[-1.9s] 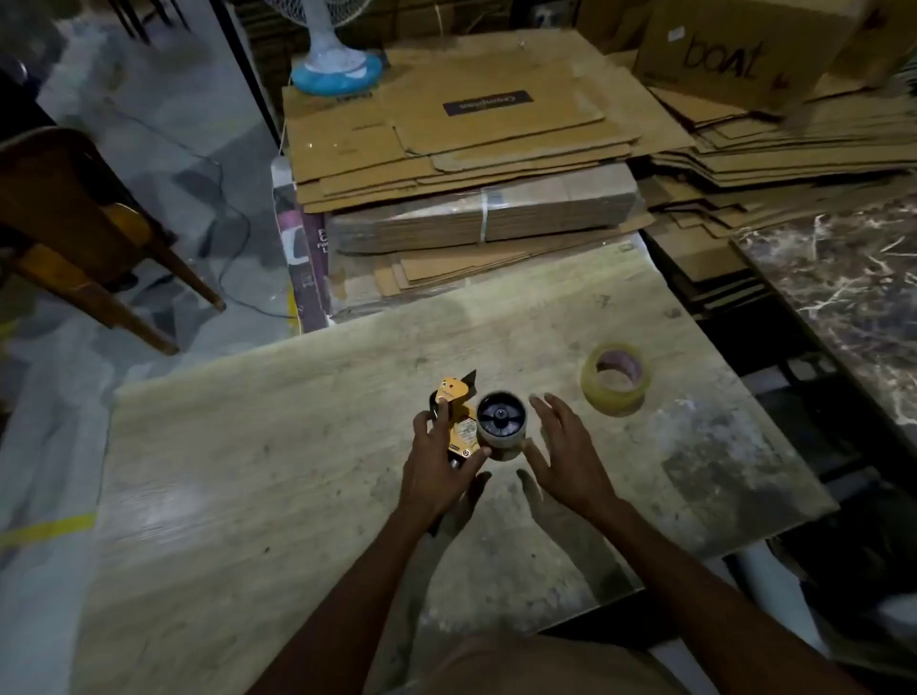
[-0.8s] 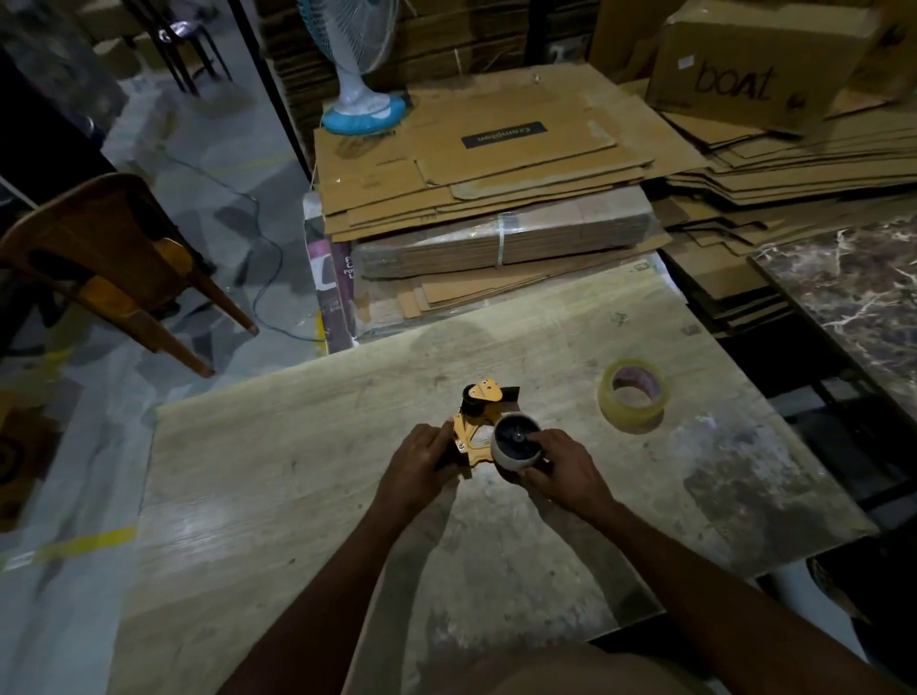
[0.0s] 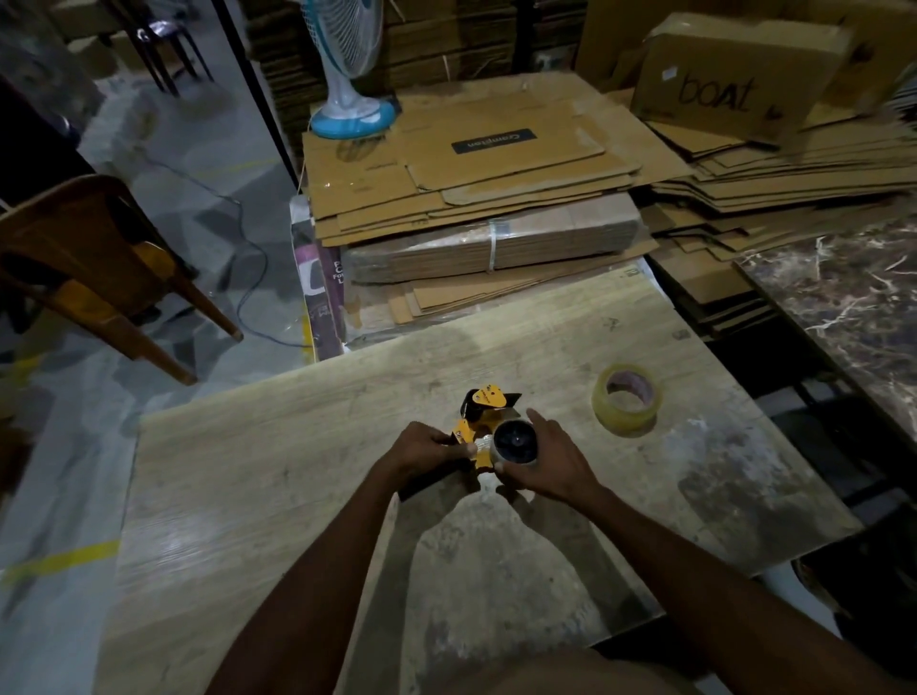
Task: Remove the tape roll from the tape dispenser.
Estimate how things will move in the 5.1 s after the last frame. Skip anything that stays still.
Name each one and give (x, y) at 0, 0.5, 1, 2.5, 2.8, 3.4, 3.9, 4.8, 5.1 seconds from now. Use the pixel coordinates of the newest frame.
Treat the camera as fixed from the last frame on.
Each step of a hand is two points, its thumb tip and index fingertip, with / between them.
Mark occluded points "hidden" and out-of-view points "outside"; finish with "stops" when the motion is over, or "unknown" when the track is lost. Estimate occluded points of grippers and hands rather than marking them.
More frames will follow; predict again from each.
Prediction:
yellow and black tape dispenser: (477, 440) (494, 412) (490, 412) (500, 448) (499, 445) (498, 444) (502, 449) (498, 448) (476, 428)
empty cardboard tape core: (514, 443) (531, 418) (531, 421) (524, 453) (525, 450) (529, 447) (532, 456) (591, 421) (658, 451)
left hand: (477, 449)/(457, 459) (474, 445)/(471, 379) (474, 443)/(476, 371) (494, 397)/(476, 430) (496, 394)/(481, 429) (493, 393)/(480, 426) (498, 394)/(484, 431) (483, 394)/(477, 433) (458, 377)/(453, 415)
right hand: (495, 464)/(524, 414) (526, 452)/(549, 399) (530, 454)/(542, 395) (503, 473)/(529, 429) (509, 465)/(529, 427) (507, 464)/(533, 420) (513, 475)/(536, 426) (576, 435)/(596, 405) (634, 460)/(667, 437)

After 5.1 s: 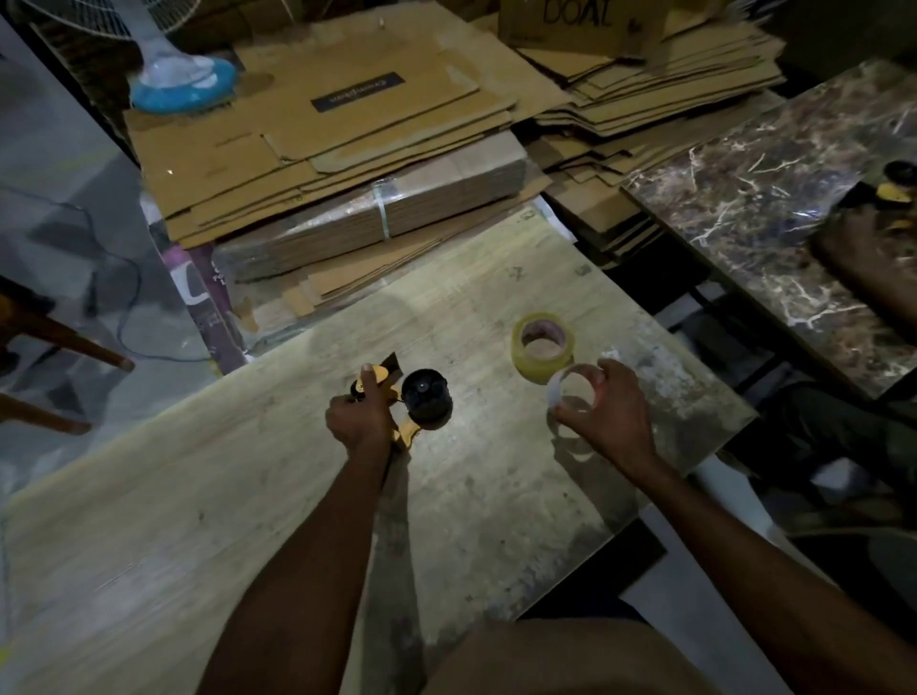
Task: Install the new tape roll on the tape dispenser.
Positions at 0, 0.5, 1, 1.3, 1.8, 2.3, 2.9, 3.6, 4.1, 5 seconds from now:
yellow and black tape dispenser: (397, 416) (401, 418) (394, 421) (393, 421) (391, 422) (395, 429) (391, 434) (387, 428) stops
empty cardboard tape core: (576, 394) (606, 404) stops
full yellowish clear tape roll: (543, 345) (543, 345) (542, 344) (533, 340) (511, 346) (474, 374) (435, 413) stops
left hand: (365, 367)/(370, 408) (368, 367)/(363, 402) (371, 375)/(360, 397) (371, 375)/(364, 414) (371, 378)/(359, 400) (381, 416)/(375, 408) (366, 408)/(371, 408) (397, 408)/(397, 407) (401, 407)/(393, 414) (406, 412)/(388, 420)
right hand: (555, 409)/(582, 378) (581, 424)/(600, 395) (537, 366)/(579, 318) (508, 362)/(557, 301) (499, 366)/(538, 314) (465, 387)/(483, 348) (446, 457)/(419, 368) (457, 388)/(455, 385) stops

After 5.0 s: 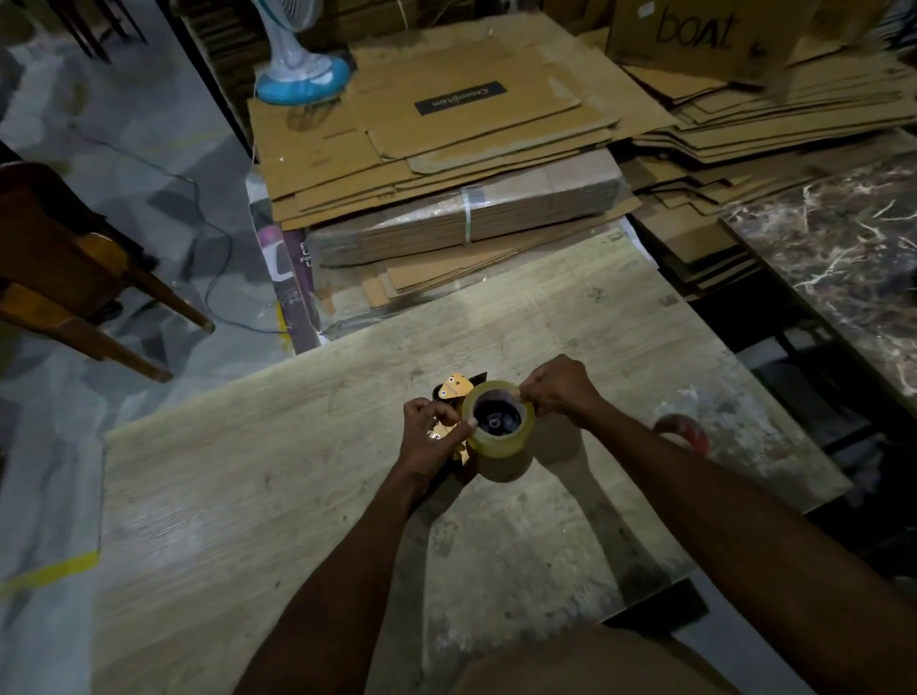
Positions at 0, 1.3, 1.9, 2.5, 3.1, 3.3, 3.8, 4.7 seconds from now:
yellow and black tape dispenser: (453, 427) (453, 418) (458, 420) (452, 433) (457, 435) (458, 434) (469, 435) (478, 406)
full yellowish clear tape roll: (497, 418) (499, 429) (505, 432) (495, 428) (506, 434) (503, 432) (513, 427) (519, 412)
left hand: (475, 417)/(455, 422) (470, 417)/(449, 415) (475, 419)/(451, 416) (437, 430)/(426, 414) (447, 442)/(440, 427) (446, 440)/(438, 421) (452, 424)/(442, 410) (474, 440)/(450, 431)
right hand: (523, 400)/(530, 402) (515, 402)/(540, 425) (529, 422)/(544, 434) (479, 449)/(517, 400) (519, 473)/(504, 395) (504, 474)/(498, 391) (512, 465)/(516, 384) (511, 452)/(540, 374)

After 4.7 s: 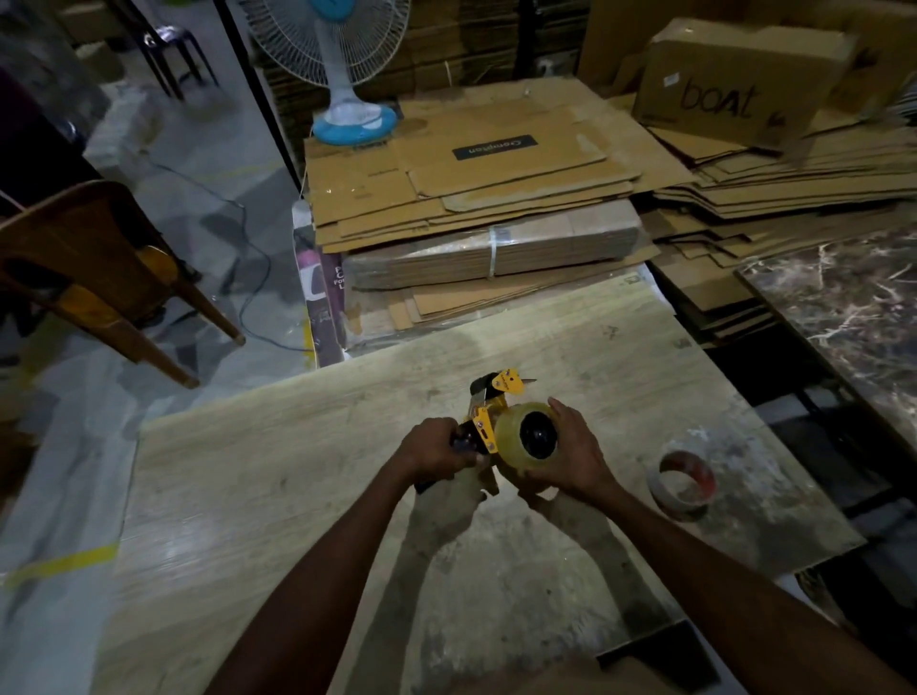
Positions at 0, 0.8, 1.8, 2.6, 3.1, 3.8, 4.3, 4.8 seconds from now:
yellow and black tape dispenser: (489, 426) (500, 381) (473, 371) (480, 374) (482, 372) (492, 378) (500, 381) (496, 386)
full yellowish clear tape roll: (527, 436) (530, 397) (503, 378) (512, 373) (510, 366) (511, 384) (516, 386) (511, 407)
left hand: (482, 458)/(460, 448) (489, 419)/(480, 412) (470, 405)/(456, 380) (478, 412)/(456, 385) (477, 406)/(456, 380) (486, 418)/(470, 363) (491, 416)/(473, 349) (466, 412)/(475, 352)
right hand: (516, 473)/(549, 401) (514, 353)/(512, 370) (512, 360)/(513, 361) (494, 375)/(504, 351) (502, 366)/(511, 364) (521, 380)/(522, 373) (524, 370)/(520, 373) (508, 357)/(508, 377)

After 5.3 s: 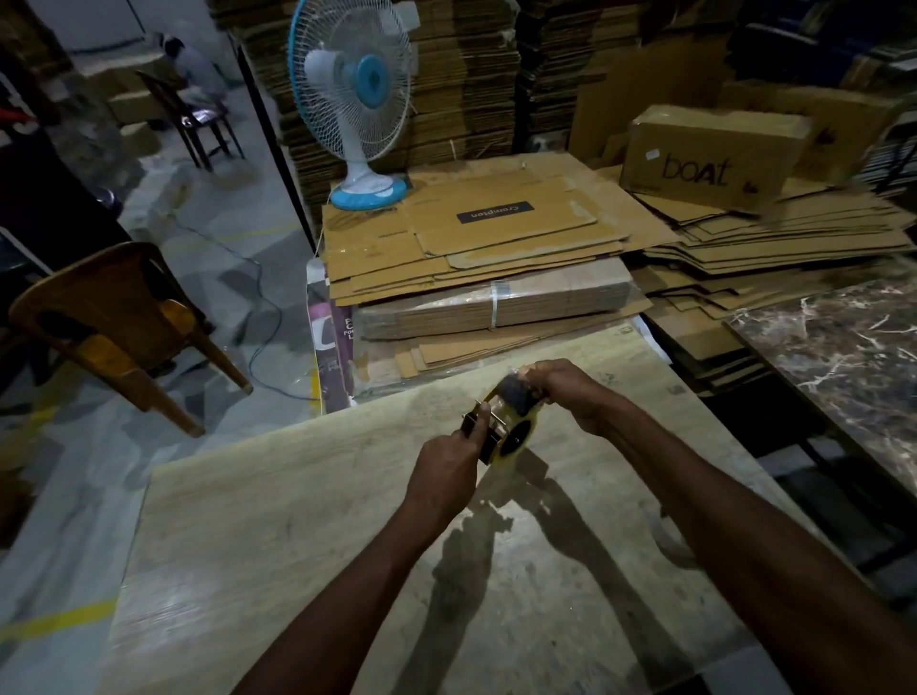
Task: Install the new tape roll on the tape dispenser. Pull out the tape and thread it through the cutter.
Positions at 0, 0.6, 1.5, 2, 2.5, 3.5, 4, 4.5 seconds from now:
yellow and black tape dispenser: (497, 421) (503, 441) (491, 459) (496, 456) (492, 457) (485, 394) (497, 384) (494, 380)
full yellowish clear tape roll: (514, 436) (516, 459) (509, 475) (511, 474) (508, 481) (528, 388) (540, 377) (535, 369)
left hand: (466, 448)/(484, 395) (463, 472)/(483, 416) (452, 498)/(476, 434) (454, 496)/(493, 435) (462, 489)/(479, 436) (481, 430)/(486, 390) (488, 417)/(480, 410) (484, 411)/(475, 407)
right hand: (519, 377)/(516, 391) (536, 393)/(539, 409) (530, 414)/(526, 423) (537, 420)/(531, 429) (531, 422)/(531, 421) (504, 402)/(492, 434) (518, 391)/(509, 413) (538, 373)/(528, 391)

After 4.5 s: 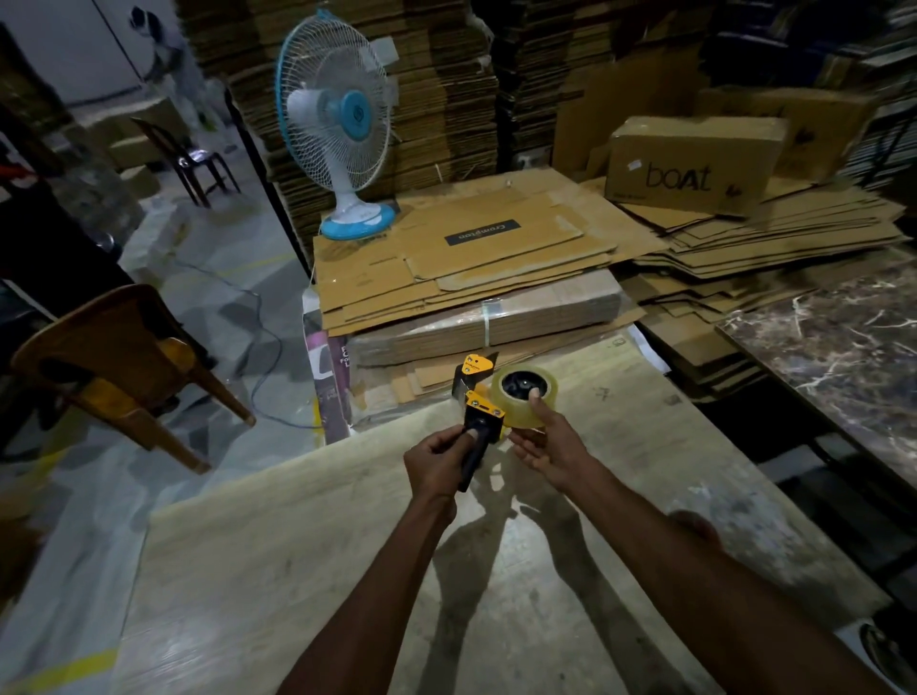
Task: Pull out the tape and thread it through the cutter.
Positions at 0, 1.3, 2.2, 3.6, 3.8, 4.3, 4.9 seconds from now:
yellow and black tape dispenser: (484, 406) (509, 399) (518, 415) (510, 441) (508, 443) (516, 444) (532, 470)
full yellowish clear tape roll: (524, 391) (535, 374) (536, 384) (499, 388) (496, 393) (503, 394) (525, 416)
left hand: (475, 438)/(466, 434) (449, 421)/(457, 434) (467, 426)/(471, 426) (455, 463)/(465, 462) (448, 465)/(455, 454) (451, 464)/(465, 462) (475, 491)/(469, 474)
right hand: (527, 395)/(520, 414) (519, 398)/(513, 406) (536, 408)/(504, 443) (532, 467)/(543, 449) (532, 476)/(531, 462) (542, 424)/(540, 475) (552, 459)/(551, 508)

